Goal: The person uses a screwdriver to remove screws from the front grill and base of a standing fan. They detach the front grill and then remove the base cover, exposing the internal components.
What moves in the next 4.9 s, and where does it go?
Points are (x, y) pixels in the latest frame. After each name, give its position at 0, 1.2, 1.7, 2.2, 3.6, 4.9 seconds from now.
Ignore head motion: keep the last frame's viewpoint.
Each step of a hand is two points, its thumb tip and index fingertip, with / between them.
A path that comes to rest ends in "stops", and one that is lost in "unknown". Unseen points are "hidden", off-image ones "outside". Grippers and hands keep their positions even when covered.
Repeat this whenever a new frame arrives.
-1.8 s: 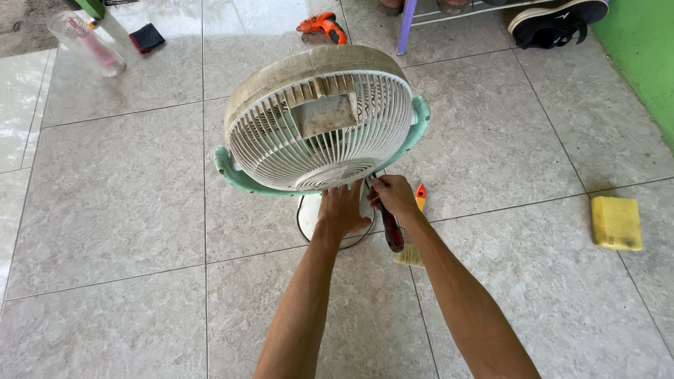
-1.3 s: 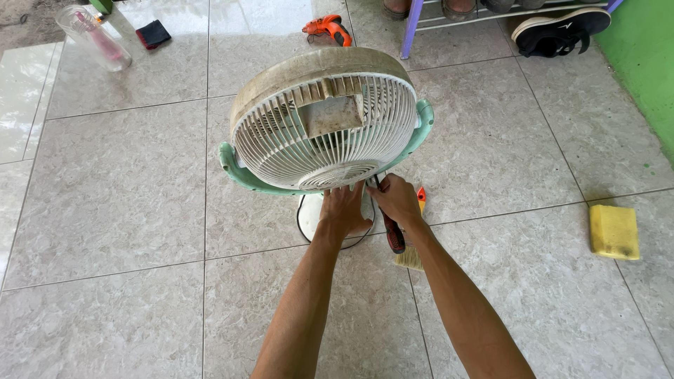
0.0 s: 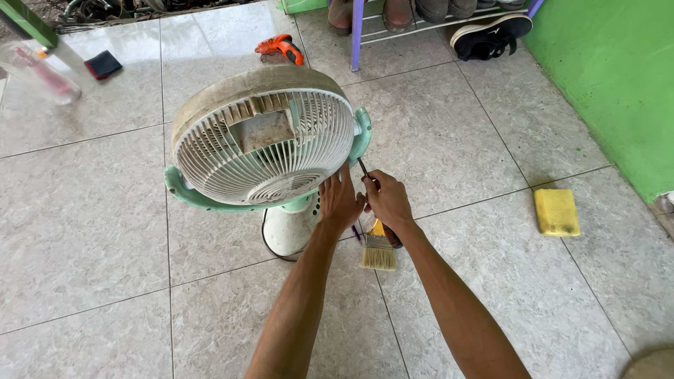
white and mint green fan: (268, 156) (271, 156) (272, 157) (275, 155) (281, 156) (275, 146)
screwdriver with red and black handle: (381, 208) (380, 203) (382, 206) (384, 206) (384, 205) (397, 196)
left hand: (361, 197)/(340, 155) (358, 203)/(342, 159) (359, 204)/(343, 159) (360, 205)/(345, 156) (362, 207)/(346, 159) (350, 186)/(351, 178)
right hand: (365, 180)/(363, 183) (363, 170)/(368, 180) (363, 169)/(360, 181) (368, 166)/(363, 176) (362, 172)/(376, 175) (380, 174)/(379, 183)

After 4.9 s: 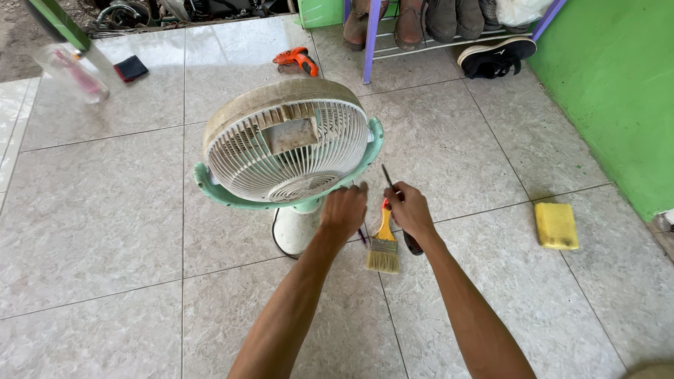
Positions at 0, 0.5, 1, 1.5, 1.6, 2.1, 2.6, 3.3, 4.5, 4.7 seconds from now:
screwdriver with red and black handle: (402, 213) (401, 193) (400, 189) (403, 186) (402, 187) (397, 183) (404, 191) (404, 199) (405, 201) (401, 211)
left hand: (358, 201)/(359, 193) (373, 135)/(376, 127) (366, 139)/(369, 120) (369, 144)/(364, 136) (369, 144)/(367, 135) (372, 145)/(368, 136) (366, 153)/(368, 136) (371, 157)/(366, 138) (374, 150)/(372, 137) (369, 154)/(371, 137)
right hand: (387, 191)/(386, 200) (391, 169)/(388, 177) (390, 167)/(394, 178) (389, 159)/(393, 170) (389, 159)/(392, 172) (387, 155)/(392, 167) (388, 153)/(385, 168) (383, 157)/(388, 164) (387, 168)/(383, 179) (383, 176)/(379, 188)

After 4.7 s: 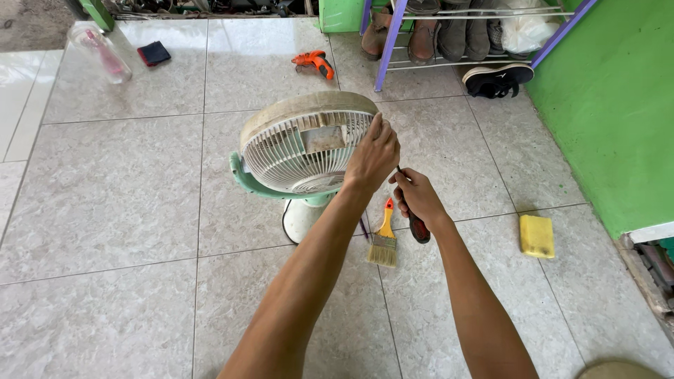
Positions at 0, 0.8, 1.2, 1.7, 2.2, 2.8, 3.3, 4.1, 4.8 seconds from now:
white and mint green fan: (309, 158) (312, 166) (308, 166) (298, 164) (297, 165) (295, 163) stops
screwdriver with red and black handle: (411, 208) (327, 228) (268, 238) (249, 237) (257, 223) (252, 238) (250, 237) (251, 236) (239, 243)
left hand: (385, 153)/(387, 138) (273, 183)/(268, 149) (240, 194)/(225, 154) (240, 192)/(228, 157) (245, 195)/(230, 161) (241, 195)/(228, 162) (239, 195)/(225, 163) (240, 195)/(227, 159) (240, 200)/(227, 163)
right hand: (396, 175)/(391, 185) (316, 208)/(311, 219) (249, 211)/(252, 222) (236, 201)/(234, 214) (252, 213)/(260, 205) (238, 200)/(237, 216) (234, 198)/(244, 209) (229, 194)/(237, 211) (226, 201)/(228, 222)

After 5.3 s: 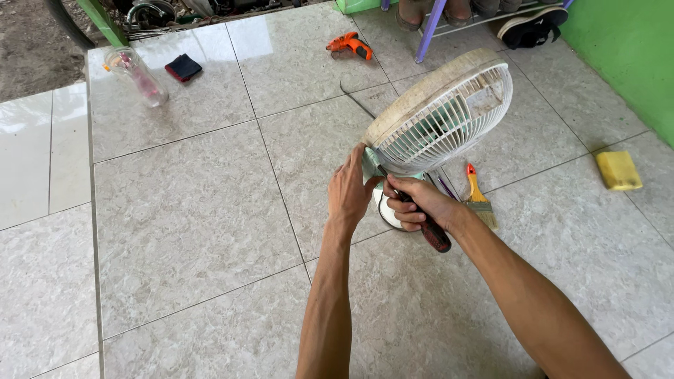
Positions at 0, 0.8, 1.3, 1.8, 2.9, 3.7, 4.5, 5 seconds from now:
white and mint green fan: (432, 132) (430, 122) (434, 122) (435, 117) (431, 118) (434, 116) (428, 119) (428, 119)
screwdriver with red and black handle: (415, 213) (430, 190) (441, 201) (451, 193) (450, 194) (447, 200) (452, 210) (438, 215)
left hand: (380, 179)/(363, 146) (399, 179)/(378, 152) (401, 176)/(381, 149) (410, 178)/(386, 152) (409, 180)/(387, 153) (407, 180)/(385, 151) (391, 199)/(372, 166) (404, 189)/(376, 170)
right hand: (390, 175)/(394, 197) (398, 171)/(403, 184) (403, 170)/(413, 189) (421, 181)/(430, 186) (416, 179)/(426, 187) (412, 174)/(424, 197) (432, 203)/(440, 212) (417, 204)/(424, 211)

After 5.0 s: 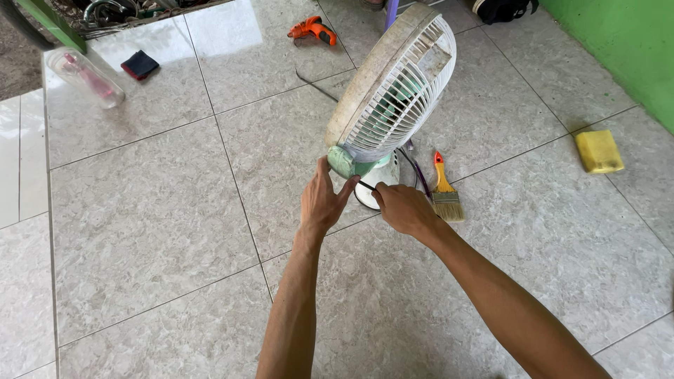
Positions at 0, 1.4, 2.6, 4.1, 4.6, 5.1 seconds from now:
white and mint green fan: (390, 103) (391, 111) (352, 117) (360, 113) (356, 116) (374, 126)
screwdriver with red and black handle: (398, 204) (392, 218) (512, 235) (520, 226) stops
left hand: (359, 178)/(331, 160) (357, 182)/(328, 166) (440, 234)/(438, 210) (404, 184)/(408, 164) (370, 168)/(367, 157) (369, 176)/(371, 171)
right hand: (375, 194)/(385, 200) (364, 196)/(371, 212) (494, 217)/(500, 222) (415, 169)/(418, 157) (385, 139)/(382, 131) (400, 155)/(403, 146)

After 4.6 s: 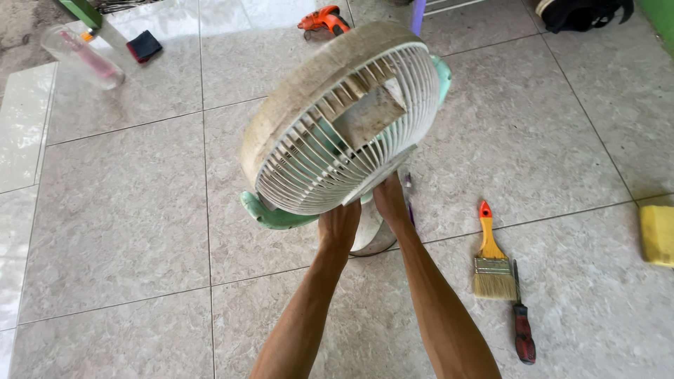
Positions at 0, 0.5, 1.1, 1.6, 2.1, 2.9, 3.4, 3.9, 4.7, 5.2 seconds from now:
white and mint green fan: (345, 137) (361, 155) (343, 182) (323, 199) (321, 198) (330, 201) (330, 201) (337, 203) (327, 195) (325, 195)
screwdriver with red and black handle: (521, 318) (521, 318) (521, 318) (521, 318) (521, 318) (525, 313) (528, 310) (541, 302) (468, 274) (460, 269)
left hand: (348, 203)/(347, 189) (345, 213)/(347, 207) (360, 244)/(379, 214) (351, 249)/(357, 210) (333, 240)/(347, 207) (441, 274)/(452, 251) (486, 293)/(498, 272) (459, 246)/(475, 228) (412, 244)/(416, 217) (408, 245)/(412, 217)
right hand: (373, 172)/(375, 159) (384, 196)/(394, 184) (395, 210)/(415, 207) (364, 202)/(385, 197) (364, 207)/(378, 201) (482, 271)/(488, 253) (522, 307)/(541, 289) (531, 301)/(533, 286) (456, 279)/(454, 260) (450, 269)/(446, 255)

